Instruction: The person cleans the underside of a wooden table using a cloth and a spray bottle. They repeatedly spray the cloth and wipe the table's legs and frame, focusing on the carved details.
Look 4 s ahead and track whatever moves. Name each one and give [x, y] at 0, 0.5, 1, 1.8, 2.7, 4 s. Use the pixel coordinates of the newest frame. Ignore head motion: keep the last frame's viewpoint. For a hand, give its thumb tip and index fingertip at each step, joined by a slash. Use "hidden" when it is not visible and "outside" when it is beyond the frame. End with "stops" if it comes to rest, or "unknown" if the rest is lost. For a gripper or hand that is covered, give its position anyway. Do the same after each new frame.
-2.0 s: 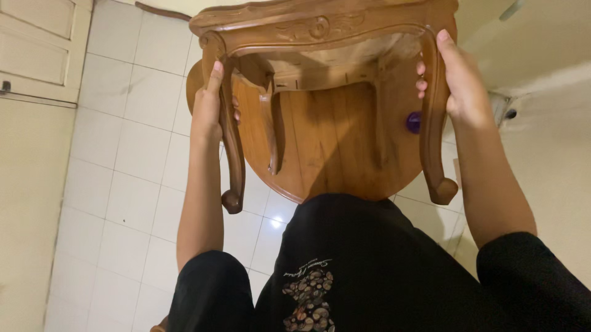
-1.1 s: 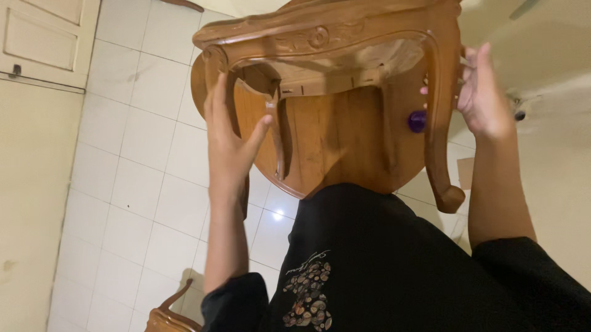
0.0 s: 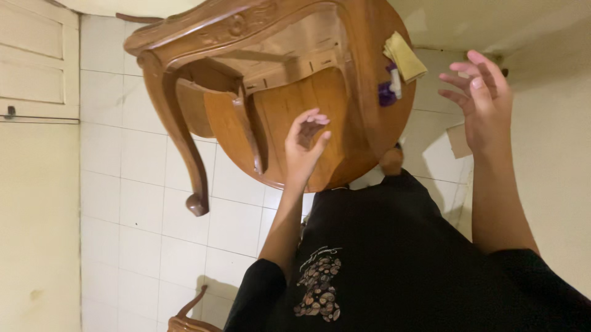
purple spray bottle: [389, 89] [389, 89] [389, 89] [397, 105] [311, 134] [287, 145]
folded yellow cloth: [404, 58] [404, 58] [410, 67] [436, 73] [483, 49] [341, 113]
left hand: [330, 134]/[318, 110] [319, 118]/[325, 114] [400, 112]/[371, 85] [393, 112]/[389, 104] [308, 120]/[307, 108] [309, 124]/[316, 116]
right hand: [476, 75]/[472, 54] [460, 58]/[455, 47] [411, 73]/[423, 64] [450, 87]/[441, 82] [507, 52]/[464, 30] [354, 99]/[335, 99]

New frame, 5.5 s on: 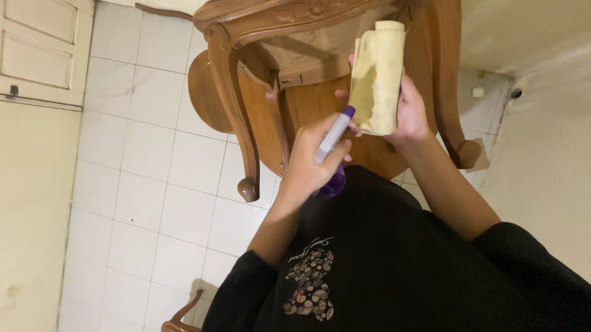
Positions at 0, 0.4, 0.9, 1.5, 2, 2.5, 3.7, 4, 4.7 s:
purple spray bottle: [332, 161] [346, 162] [346, 158] [338, 149] [336, 146] [335, 151] [305, 111] [306, 108] [287, 97]
folded yellow cloth: [378, 79] [368, 81] [390, 66] [391, 70] [394, 72] [387, 72] [407, 86] [403, 88] [399, 82]
left hand: [345, 141]/[355, 127] [350, 132]/[353, 132] [348, 137]/[355, 128] [354, 126]/[356, 126] [348, 126]/[354, 120] [348, 130]/[350, 130] [315, 100]/[305, 93] [317, 101]/[306, 90] [303, 132]/[274, 104]
right hand: [399, 66]/[364, 49] [402, 65]/[358, 54] [434, 56]/[386, 34] [432, 57]/[386, 37] [426, 60]/[391, 39] [417, 62]/[383, 39] [439, 75]/[406, 48] [435, 75]/[404, 51] [423, 86]/[391, 43]

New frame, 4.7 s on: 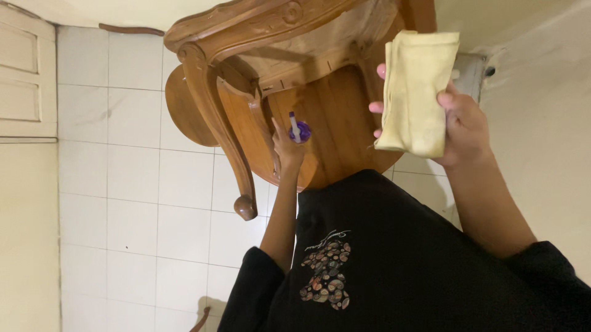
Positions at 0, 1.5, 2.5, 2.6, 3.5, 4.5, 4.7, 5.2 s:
small carved wooden table: [303, 52] [297, 38] [298, 39] [296, 39] [297, 33] [293, 28] stops
folded yellow cloth: [417, 94] [408, 56] [418, 16] [418, 43] outside outside outside [422, 106]
left hand: [303, 144]/[272, 119] [341, 27]/outside [344, 26]/outside [344, 26]/outside [385, 54]/outside [376, 41]/outside [343, 30]/outside [334, 21]/outside
right hand: [446, 98]/[403, 56] [417, 75]/[398, 65] [429, 52]/[410, 11] [429, 77]/[410, 44] [411, 1]/outside outside [417, 16]/outside [435, 104]/[419, 89]

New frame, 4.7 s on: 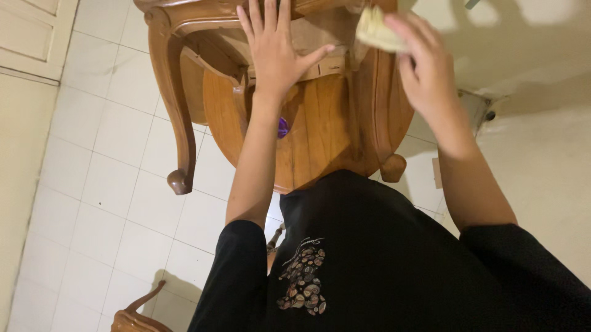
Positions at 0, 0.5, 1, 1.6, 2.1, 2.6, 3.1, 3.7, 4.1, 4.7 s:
small carved wooden table: [275, 41] [277, 40] [280, 44] [282, 40] [283, 42] [285, 40] [287, 47] [287, 42] stops
folded yellow cloth: [380, 31] [394, 140] [405, 38] [410, 126] [396, 13] [397, 122] [428, 30] [405, 131] [421, 69] [394, 112]
left hand: [332, 50]/outside [325, 39]/outside [316, 37]/[289, 0] [316, 37]/outside [314, 39]/outside [314, 37]/outside [388, 138]/[375, 70] [384, 174]/[375, 74] [383, 170]/[374, 76] [384, 165]/[373, 81]
right hand: [401, 52]/[388, 25] [408, 141]/[393, 123] [405, 44]/[410, 5] [423, 133]/[418, 110] [411, 37]/[395, 3] [405, 140]/[388, 136] [419, 47]/[451, 2] [407, 146]/[407, 126] [428, 78]/[446, 39] [407, 132]/[394, 115]

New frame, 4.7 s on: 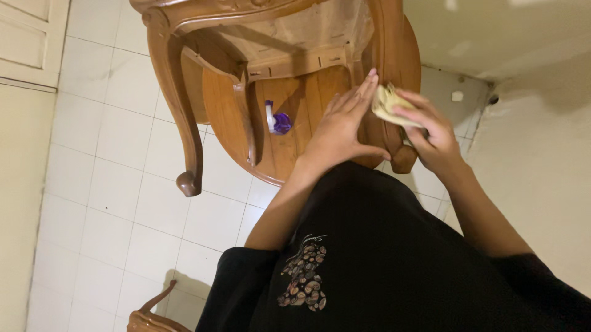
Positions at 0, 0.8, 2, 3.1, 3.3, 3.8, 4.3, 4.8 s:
small carved wooden table: [282, 39] [281, 38] [275, 36] [275, 33] [275, 34] [276, 33] [271, 32] [274, 28]
folded yellow cloth: [395, 107] [396, 17] [377, 41] [383, 51] [388, 112] [433, 51] [385, 68] [409, 41]
left hand: [387, 161]/[372, 76] [324, 23]/outside [322, 23]/outside [324, 16]/outside [325, 16]/outside [322, 13]/outside [315, 17]/outside [314, 17]/outside
right hand: [409, 127]/[395, 110] [407, 44]/outside [387, 51]/[378, 26] [400, 67]/[387, 48] [405, 120]/[389, 104] [444, 45]/[448, 21] [398, 84]/[391, 60] [414, 53]/[422, 14]

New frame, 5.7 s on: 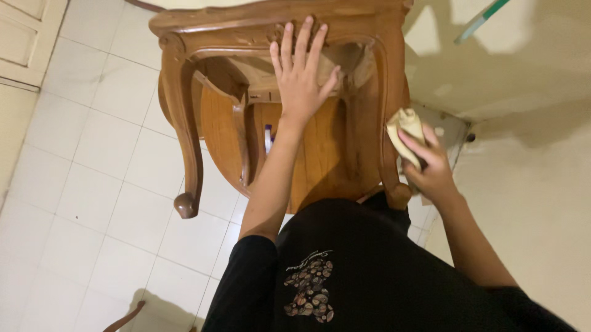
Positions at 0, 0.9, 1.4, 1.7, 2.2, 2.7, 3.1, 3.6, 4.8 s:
folded yellow cloth: [406, 135] [395, 51] [396, 132] [395, 33] [388, 41] [404, 132] [381, 31] [389, 67] [393, 77]
left hand: [336, 66]/[322, 27] [330, 67]/[317, 25] [327, 65]/[316, 25] [327, 65]/[316, 25] [327, 66]/[314, 24] [327, 62]/[316, 22] [325, 66]/[314, 23] [323, 65]/[312, 23] [334, 61]/[313, 23]
right hand: [407, 163]/[400, 134] [393, 79]/[385, 47] [407, 149]/[394, 127] [387, 66]/[400, 15] [387, 70]/[381, 36] [408, 157]/[398, 131] [370, 68]/[375, 25] [387, 96]/[383, 64] [392, 109]/[381, 82]

